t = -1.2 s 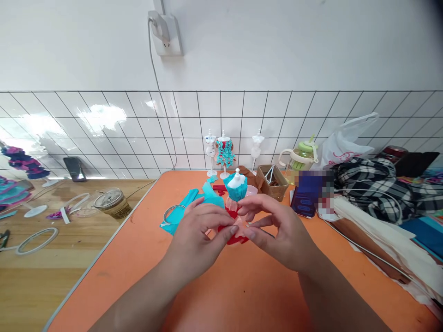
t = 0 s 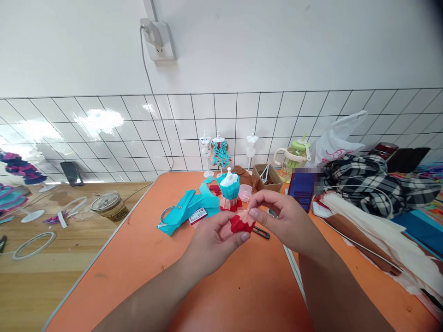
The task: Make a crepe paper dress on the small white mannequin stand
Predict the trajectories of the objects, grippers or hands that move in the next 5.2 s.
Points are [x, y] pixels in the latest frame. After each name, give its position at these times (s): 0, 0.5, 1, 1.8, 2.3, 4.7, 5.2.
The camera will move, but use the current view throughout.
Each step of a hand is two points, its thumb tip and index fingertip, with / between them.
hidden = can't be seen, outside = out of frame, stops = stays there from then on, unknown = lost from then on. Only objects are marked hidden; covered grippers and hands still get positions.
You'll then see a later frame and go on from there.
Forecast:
pink and red pleated crepe paper piece: [242, 223] [271, 224] [266, 213] [267, 253] [238, 223] [223, 250] [210, 265]
small white mannequin stand with teal bodice and pink-red skirt: [230, 196] [230, 196] [231, 197] [235, 206] [234, 206] hidden [209, 240]
left hand: [249, 231]/[246, 229] [231, 238]/[223, 243] [240, 196]/[227, 185] [238, 203]/[240, 199] [237, 207]/[240, 200] unknown
right hand: [250, 211]/[249, 215] [275, 203]/[272, 205] [265, 201]/[259, 206] [257, 227]/[252, 234] [246, 209]/[243, 213] [227, 232]/[223, 237] [224, 241]/[223, 246]

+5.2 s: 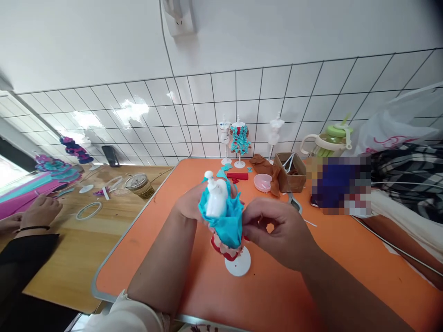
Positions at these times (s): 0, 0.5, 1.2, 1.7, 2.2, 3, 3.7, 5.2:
pink and red pleated crepe paper piece: [226, 248] [229, 243] [237, 223] [232, 235] [229, 243] [232, 222] [233, 226] [201, 209]
small white mannequin stand with teal bodice and pink-red skirt: [225, 224] [232, 222] [238, 205] [233, 217] [230, 224] [236, 216] [236, 222] [238, 232]
left hand: [226, 228]/[226, 202] [224, 223]/[231, 194] [232, 218]/[234, 190] unknown
right hand: [241, 226]/[240, 231] [245, 223]/[245, 227] [256, 218]/[255, 187] [260, 213]/[250, 203] [247, 203]/[242, 177] [252, 204]/[254, 206] [248, 213]/[254, 215] [254, 222]/[252, 224]

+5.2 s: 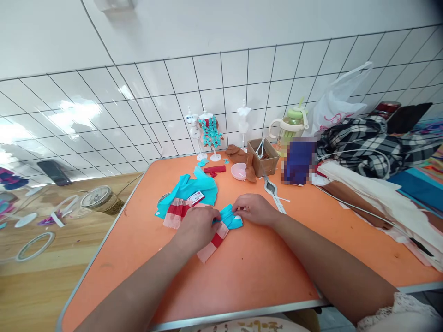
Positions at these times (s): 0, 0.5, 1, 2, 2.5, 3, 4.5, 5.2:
small white mannequin stand with teal bodice and pink-red skirt: [221, 225] [221, 227] [221, 228] [220, 224] [220, 224] [222, 222] [225, 218] [227, 218]
left hand: [216, 222]/[220, 223] [216, 221]/[217, 226] [217, 228]/[224, 229] [219, 221]/[219, 216] [226, 224]/[228, 218] [227, 223]/[228, 221] [234, 221]/[232, 221] [234, 223]/[234, 222]
right hand: [236, 212]/[234, 214] [240, 222]/[239, 227] [240, 231]/[238, 234] [237, 215]/[235, 215] [239, 225]/[237, 227] [240, 222]/[236, 223] [243, 221]/[235, 220] [242, 217]/[231, 213]

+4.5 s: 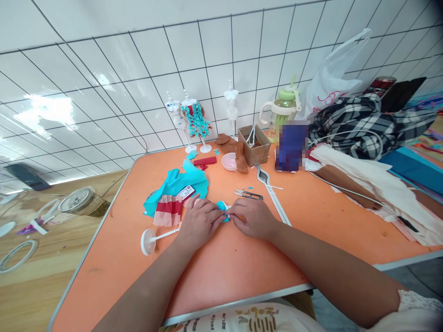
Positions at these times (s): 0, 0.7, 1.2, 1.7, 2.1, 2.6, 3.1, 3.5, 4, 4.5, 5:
small white mannequin stand with teal bodice and pink-red skirt: [216, 213] [218, 213] [214, 214] [214, 214] [214, 214] [205, 220] [199, 221] [198, 215] stops
short strip of white double-sided tape: hidden hidden [275, 187] [270, 187] [257, 195] [229, 214] [216, 208] [217, 218] [220, 224] [223, 199] [215, 212]
left hand: [224, 216]/[224, 215] [224, 217]/[226, 215] [218, 214]/[224, 204] [211, 215]/[217, 209] [211, 217]/[217, 210] [201, 213]/[221, 233] [205, 216]/[212, 224] [215, 219]/[213, 229] [215, 227]/[218, 233] [206, 214]/[209, 217] [211, 216]/[217, 222]
right hand: [234, 214]/[226, 214] [233, 210]/[222, 207] [283, 184]/[280, 184] [275, 189]/[273, 189] [279, 194]/[277, 196] [240, 212]/[231, 217] [221, 204]/[213, 203] [217, 217]/[216, 218] [220, 224]/[222, 224] [225, 197]/[227, 200] [215, 210]/[213, 216]

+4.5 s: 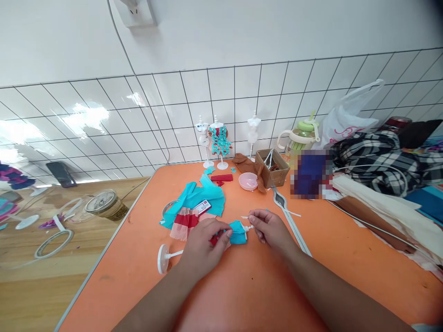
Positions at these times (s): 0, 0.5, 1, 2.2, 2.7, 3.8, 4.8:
short strip of white double-sided tape: [245, 218] [237, 230] [236, 234] [242, 231] [238, 233] [236, 231] [236, 236]
left hand: [230, 232]/[232, 235] [234, 234]/[239, 242] [235, 236]/[240, 245] [233, 242]/[232, 243] [237, 234]/[239, 240] [234, 235]/[237, 240] [233, 237]/[239, 242]
right hand: [248, 216]/[248, 219] [239, 229]/[235, 235] [237, 231]/[237, 237] [242, 227]/[243, 231] [239, 230]/[239, 234] [238, 230]/[234, 235] [241, 235]/[236, 235]

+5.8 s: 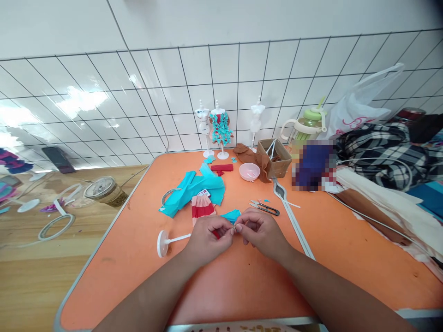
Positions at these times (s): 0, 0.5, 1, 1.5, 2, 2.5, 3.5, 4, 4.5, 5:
short strip of white double-sided tape: [234, 228] [236, 224] [236, 222] [233, 222] [231, 221] [228, 221] [238, 219] hidden hidden hidden
left hand: [232, 230]/[232, 239] [234, 225]/[233, 235] [231, 223]/[231, 232] [224, 222]/[225, 232] [223, 217]/[229, 220] [227, 224]/[229, 231] [235, 228]/[244, 227] [223, 222]/[222, 219] [220, 222]/[219, 222] [223, 226]/[225, 227]
right hand: [236, 226]/[236, 231] [237, 221]/[237, 228] [237, 217]/[239, 224] [272, 166]/[272, 164] [280, 144]/[276, 141] [237, 216]/[229, 215] [239, 217]/[239, 223] [234, 231]/[225, 225] stops

